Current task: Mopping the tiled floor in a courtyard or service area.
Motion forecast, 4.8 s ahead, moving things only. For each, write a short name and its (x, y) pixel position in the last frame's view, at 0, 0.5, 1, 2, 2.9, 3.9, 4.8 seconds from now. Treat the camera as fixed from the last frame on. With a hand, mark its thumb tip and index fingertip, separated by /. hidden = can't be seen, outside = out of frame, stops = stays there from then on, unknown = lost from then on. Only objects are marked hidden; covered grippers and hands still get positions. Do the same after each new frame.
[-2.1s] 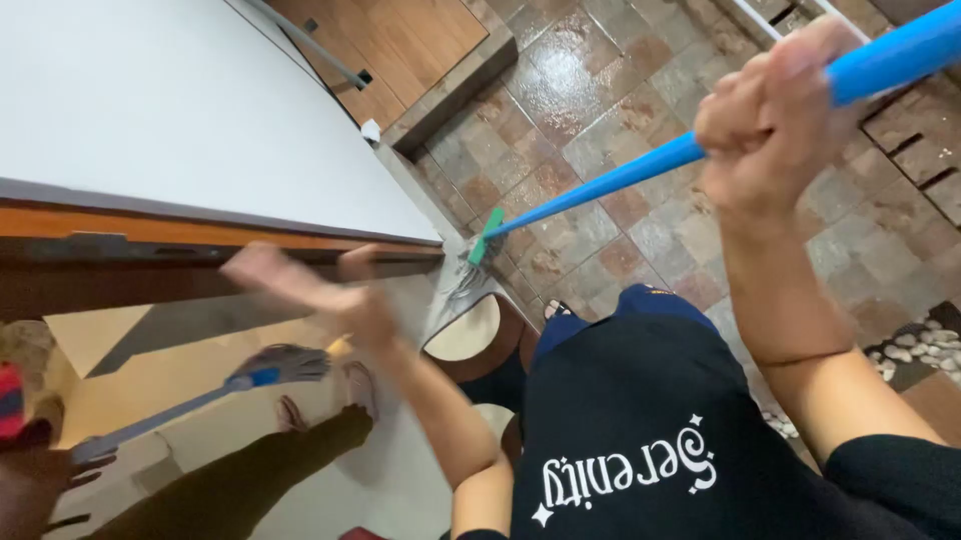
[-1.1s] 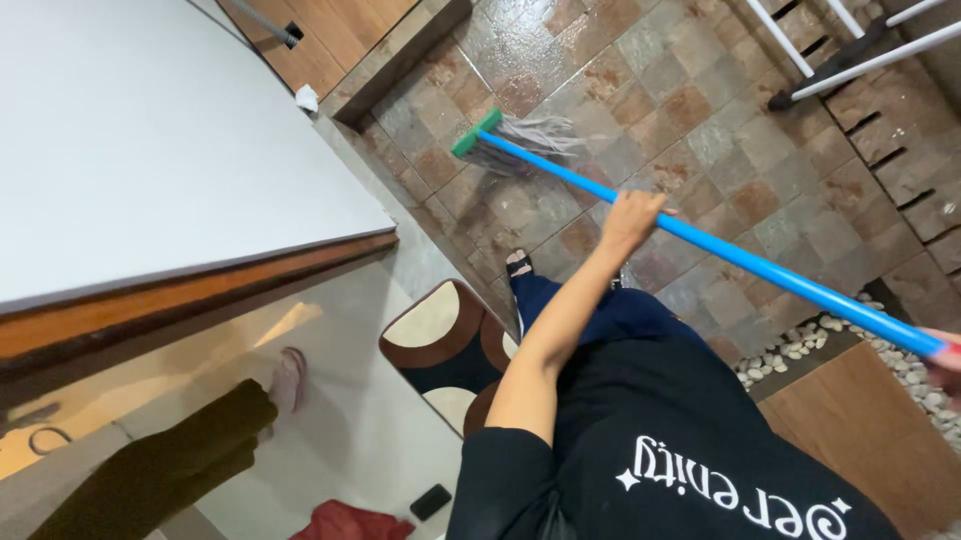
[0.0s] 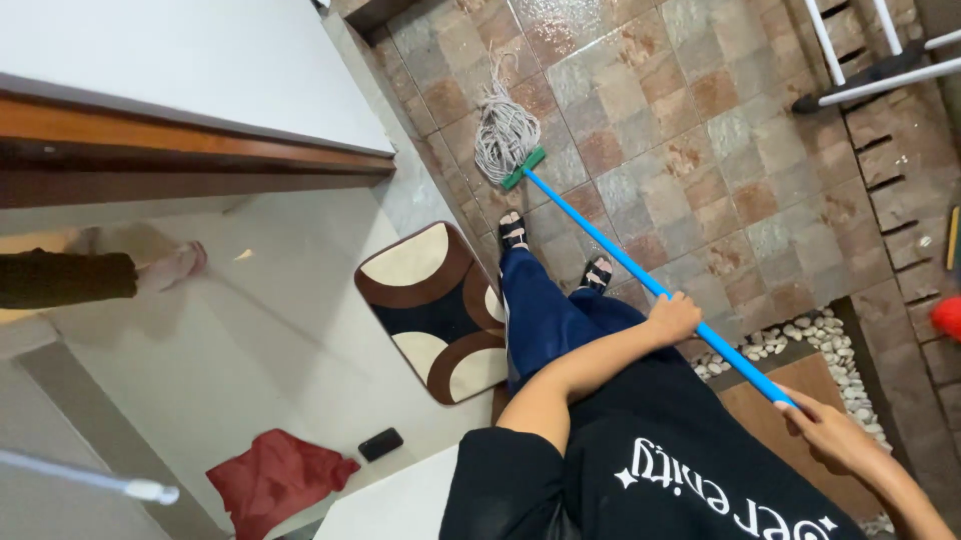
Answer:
string mop with blue handle: (598, 237) (520, 179) (454, 135) (471, 137) (594, 232) (572, 214) (447, 78)
left hand: (700, 336)/(690, 319) (613, 264)/(612, 260) (529, 206)/(531, 193) (536, 200)/(538, 203) (683, 331)/(677, 326) (667, 305)/(656, 293) (508, 150)/(499, 136)
right hand: (781, 406)/(775, 388) (647, 309)/(648, 295) (546, 242)/(549, 231) (563, 246)/(561, 235) (744, 392)/(744, 369) (704, 363)/(709, 341) (525, 193)/(531, 187)

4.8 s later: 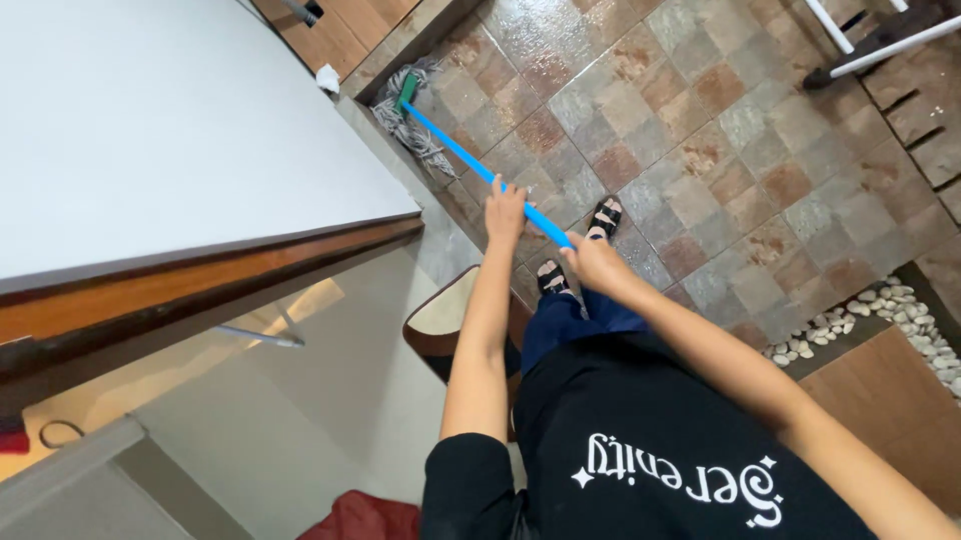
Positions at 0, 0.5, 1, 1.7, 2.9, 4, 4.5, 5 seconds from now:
string mop with blue handle: (466, 158) (677, 228) (556, 148) (675, 225) (624, 284) (611, 251) (442, 144) (611, 212)
left hand: (534, 204)/(522, 194) (761, 285)/(752, 280) (620, 193)/(604, 196) (763, 286)/(733, 281) (721, 333)/(697, 332) (688, 304)/(687, 295) (502, 185)/(502, 177) (711, 249)/(700, 246)
right hand: (564, 248)/(567, 239) (846, 361)/(849, 349) (662, 242)/(660, 235) (842, 354)/(841, 347) (811, 402)/(811, 385) (779, 364)/(785, 348) (541, 227)/(548, 221) (792, 227)/(788, 222)

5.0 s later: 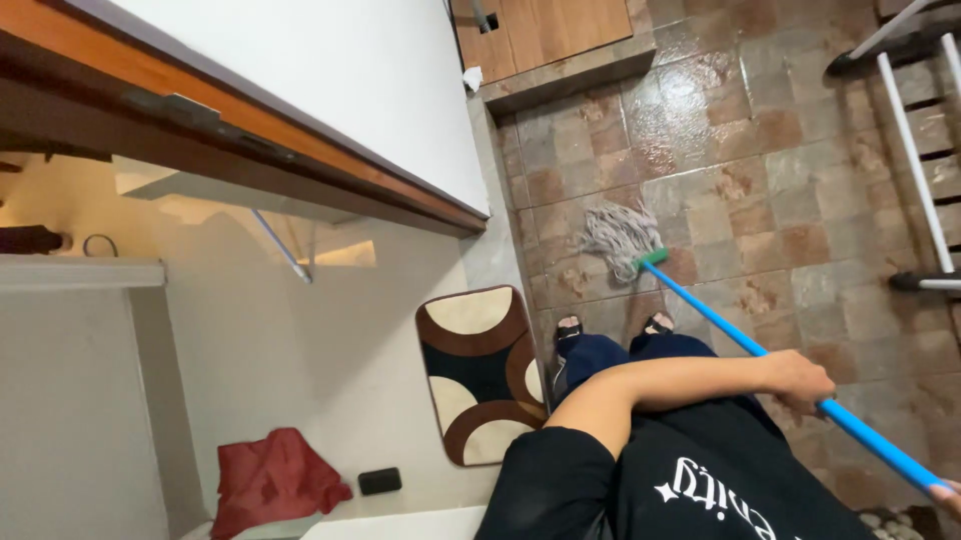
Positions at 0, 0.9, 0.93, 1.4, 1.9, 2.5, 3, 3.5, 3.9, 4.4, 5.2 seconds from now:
string mop with blue handle: (728, 328) (754, 256) (781, 279) (811, 346) (670, 194) (753, 373) (627, 207) (798, 397) (670, 253) (852, 370) (748, 309)
left hand: (820, 420)/(807, 411) (819, 341)/(810, 329) (837, 371)/(834, 358) (860, 449)/(847, 435) (680, 273)/(679, 258) (779, 465)/(774, 453) (651, 268)/(645, 256) (823, 493)/(804, 469) (686, 309)/(681, 300) (909, 451)/(898, 437) (780, 359)/(769, 343)
right hand: (907, 448)/(902, 441) (903, 439)/(906, 427) (932, 476)/(934, 463) outside (700, 341)/(707, 335) outside (680, 342)/(687, 338) outside (747, 395)/(745, 382) outside (880, 469)/(880, 453)

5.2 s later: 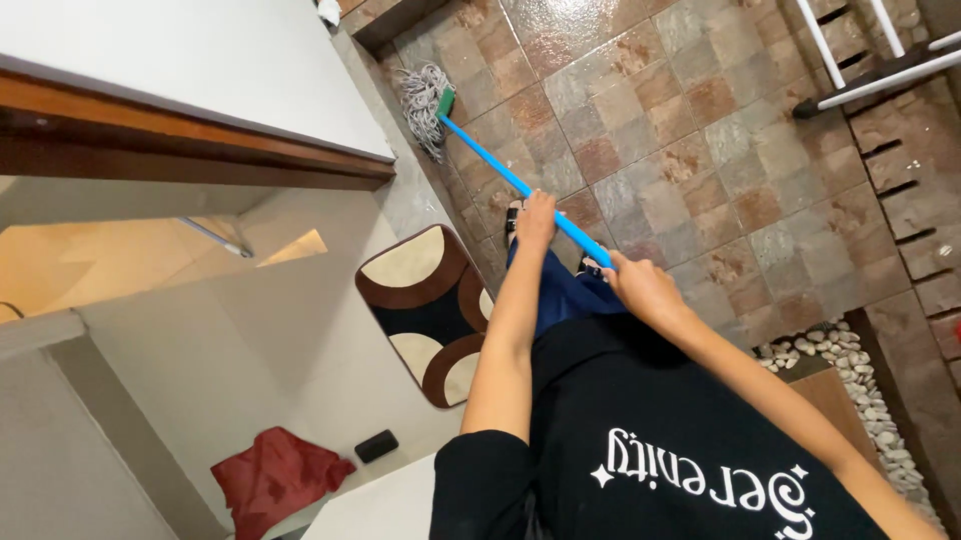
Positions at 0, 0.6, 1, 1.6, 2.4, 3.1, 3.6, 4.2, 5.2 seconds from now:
string mop with blue handle: (503, 171) (633, 243) (502, 184) (607, 259) (532, 157) (538, 164) (417, 15) (572, 130) (595, 105)
left hand: (563, 212)/(552, 200) (705, 285)/(702, 278) (560, 220)/(549, 217) (679, 294)/(675, 291) (604, 201)/(592, 196) (579, 202)/(586, 190) (459, 76)/(464, 67) (598, 203)/(602, 195) (601, 183)/(608, 174)
right hand: (606, 272)/(611, 259) (790, 343)/(801, 333) (602, 278)/(603, 272) (783, 353)/(791, 333) (656, 265)/(658, 253) (647, 259)/(648, 254) (497, 116)/(506, 101) (636, 288)/(650, 276) (623, 269)/(635, 262)

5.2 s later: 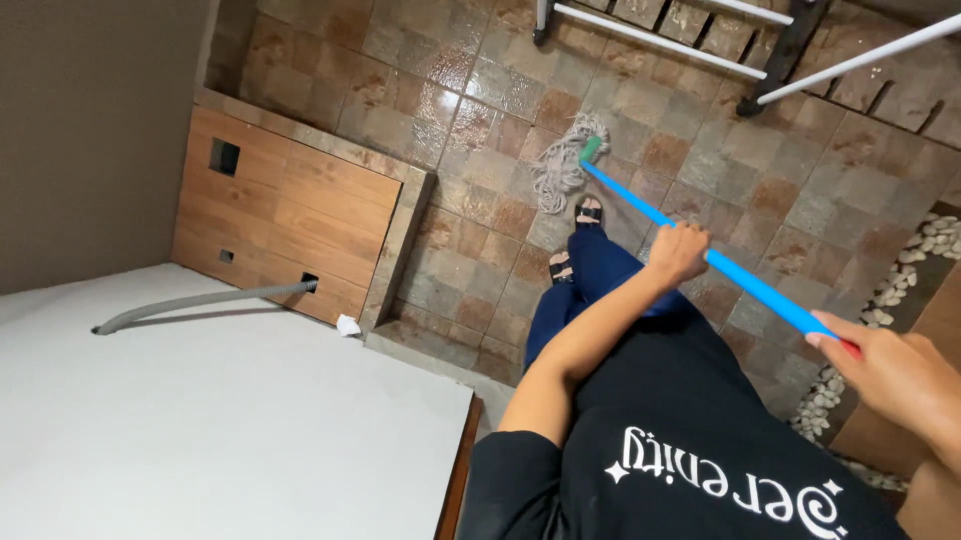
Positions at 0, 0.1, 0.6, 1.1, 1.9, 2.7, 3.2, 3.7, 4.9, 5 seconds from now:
string mop with blue handle: (653, 214) (603, 207) (399, 161) (509, 182) (349, 169) (439, 168) (266, 90) (459, 166) (510, 129) (485, 129)
left hand: (703, 255)/(702, 244) (652, 244)/(652, 232) (469, 179)/(468, 172) (582, 227)/(582, 216) (408, 204)/(408, 194) (507, 211)/(506, 202) (352, 137)/(331, 117) (515, 234)/(511, 226) (535, 190)/(543, 178) (513, 179)/(520, 168)
right hand: (817, 339)/(817, 319) (773, 314)/(766, 299) (525, 225)/(524, 216) (663, 287)/(664, 272) (458, 249)/(459, 234) (551, 254)/(552, 242) (376, 183)/(385, 179) (568, 313)/(577, 300) (588, 272)/(587, 270) (572, 257)/(572, 250)

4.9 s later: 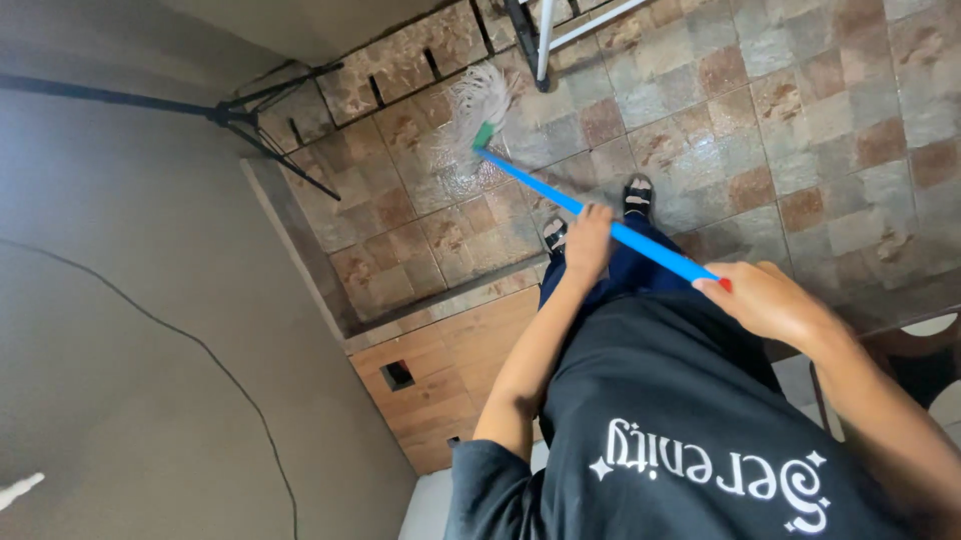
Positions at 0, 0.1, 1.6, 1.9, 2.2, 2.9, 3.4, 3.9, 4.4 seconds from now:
string mop with blue handle: (559, 198) (538, 211) (535, 226) (639, 184) (606, 204) (676, 91) (640, 129) (615, 148) (649, 107)
left hand: (609, 229)/(610, 215) (584, 232)/(585, 220) (592, 215)/(581, 212) (732, 163)/(723, 144) (680, 172)/(665, 172) (743, 80)/(738, 76) (704, 123)/(695, 122) (671, 109)/(657, 115) (710, 63)/(691, 72)
right hand: (698, 286)/(697, 281) (674, 279)/(671, 271) (678, 236)/(688, 223) (890, 140)/(895, 122) (764, 184)/(783, 172) (886, 87)/(914, 107) (820, 125)/(839, 129) (769, 76)/(785, 71) (791, 37)/(817, 26)

